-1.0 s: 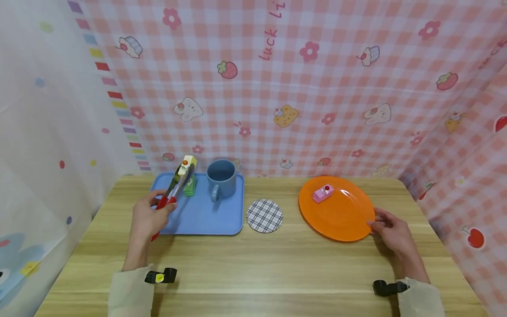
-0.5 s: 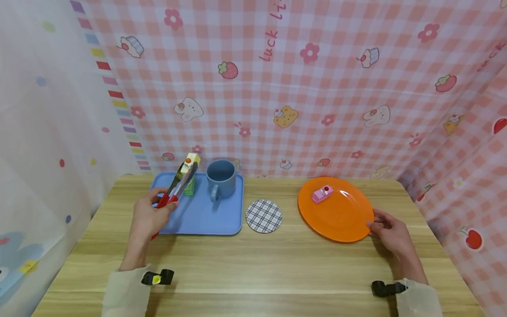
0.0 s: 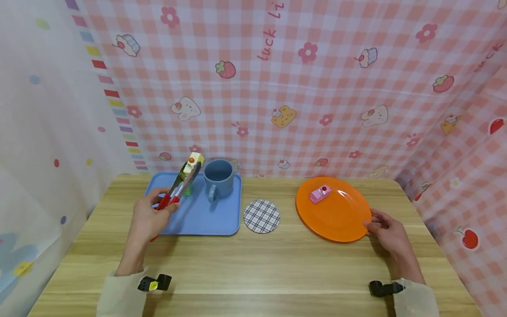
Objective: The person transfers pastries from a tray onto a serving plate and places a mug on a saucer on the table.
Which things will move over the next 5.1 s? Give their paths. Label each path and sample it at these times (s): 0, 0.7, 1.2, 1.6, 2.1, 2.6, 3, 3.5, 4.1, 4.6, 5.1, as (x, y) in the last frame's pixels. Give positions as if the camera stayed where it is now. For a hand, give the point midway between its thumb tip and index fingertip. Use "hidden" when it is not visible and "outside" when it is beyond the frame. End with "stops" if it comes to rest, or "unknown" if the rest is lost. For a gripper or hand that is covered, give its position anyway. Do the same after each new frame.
red-handled metal tongs: (175, 191) (183, 192) (189, 193) (194, 193) (199, 195) (207, 196) (210, 196) (219, 199) (226, 200) (233, 203) (241, 206)
yellow toy cake slice: (194, 162) (205, 164) (212, 163) (216, 164) (224, 166) (231, 167) (235, 169) (243, 171) (252, 174) (258, 177) (265, 183)
left hand: (178, 195) (187, 195) (192, 196) (196, 196) (202, 197) (209, 198) (213, 200) (220, 202) (229, 204) (235, 206) (240, 209)

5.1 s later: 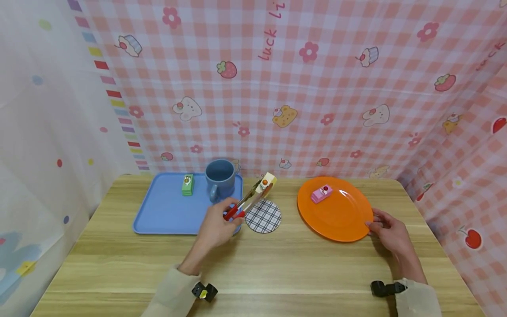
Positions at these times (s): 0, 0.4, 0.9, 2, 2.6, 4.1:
red-handled metal tongs: (242, 206) (249, 209) (254, 211) (268, 212) (280, 215) (303, 214)
yellow toy cake slice: (266, 183) (273, 187) (278, 190) (294, 192) (306, 196) (325, 200)
left hand: (242, 209) (248, 213) (253, 214) (266, 215) (277, 218) (295, 219)

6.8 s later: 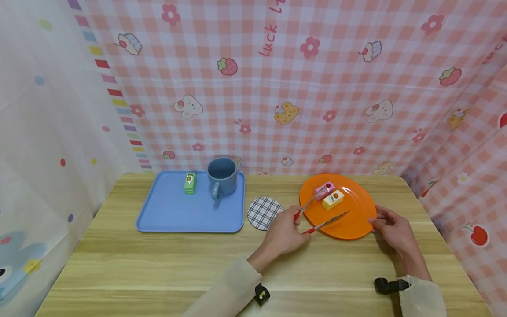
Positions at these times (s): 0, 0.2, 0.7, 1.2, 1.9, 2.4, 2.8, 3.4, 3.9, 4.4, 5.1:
red-handled metal tongs: (313, 217) (311, 218) (302, 214) (287, 210) (268, 202) (256, 198) (245, 193) (229, 189) (212, 185) (193, 182) (182, 186)
left hand: (304, 219) (301, 219) (295, 218) (282, 211) (265, 206) (253, 201) (244, 198) (231, 191) (215, 187) (198, 181) (186, 190)

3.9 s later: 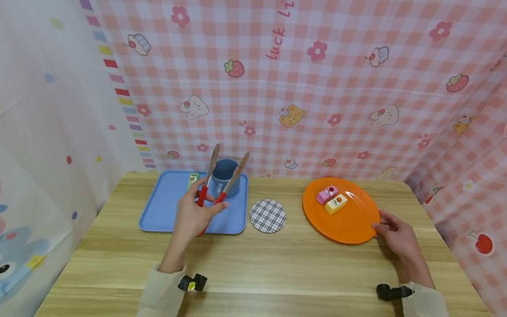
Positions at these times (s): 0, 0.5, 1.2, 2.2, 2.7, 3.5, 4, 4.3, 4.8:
red-handled metal tongs: (216, 186) (197, 183) (185, 186) (184, 203) (182, 203) (180, 202) (179, 202) (178, 201) (179, 198)
left hand: (219, 188) (202, 182) (189, 190) (184, 207) (184, 208) (184, 210) (182, 209) stops

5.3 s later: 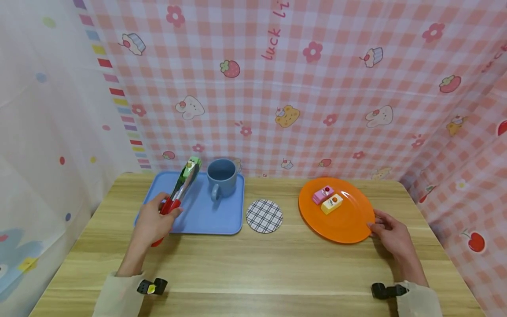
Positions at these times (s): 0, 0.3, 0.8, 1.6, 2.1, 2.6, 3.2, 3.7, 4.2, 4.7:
red-handled metal tongs: (176, 195) (177, 194) (184, 192) (196, 194) (208, 195) (221, 197) (237, 200) (248, 202) (261, 207) (273, 207)
green toy cake slice: (193, 166) (195, 164) (202, 162) (216, 163) (229, 164) (244, 168) (259, 172) (271, 176) (283, 182) (296, 184)
left hand: (181, 203) (183, 202) (189, 200) (200, 202) (211, 204) (224, 206) (238, 209) (248, 210) (259, 213) (270, 212)

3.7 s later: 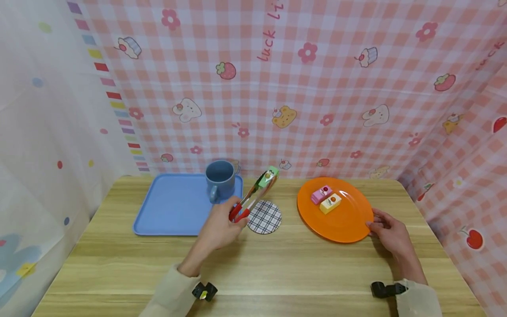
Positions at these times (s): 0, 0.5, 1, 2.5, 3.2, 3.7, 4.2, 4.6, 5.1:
red-handled metal tongs: (246, 203) (259, 208) (271, 208) (306, 220) (315, 223) (320, 224) (322, 224) stops
green toy cake slice: (269, 177) (282, 182) (294, 184) (330, 201) (337, 207) (341, 209) (343, 212) stops
left hand: (246, 211) (257, 214) (269, 213) (298, 225) (306, 230) (310, 229) (312, 229) stops

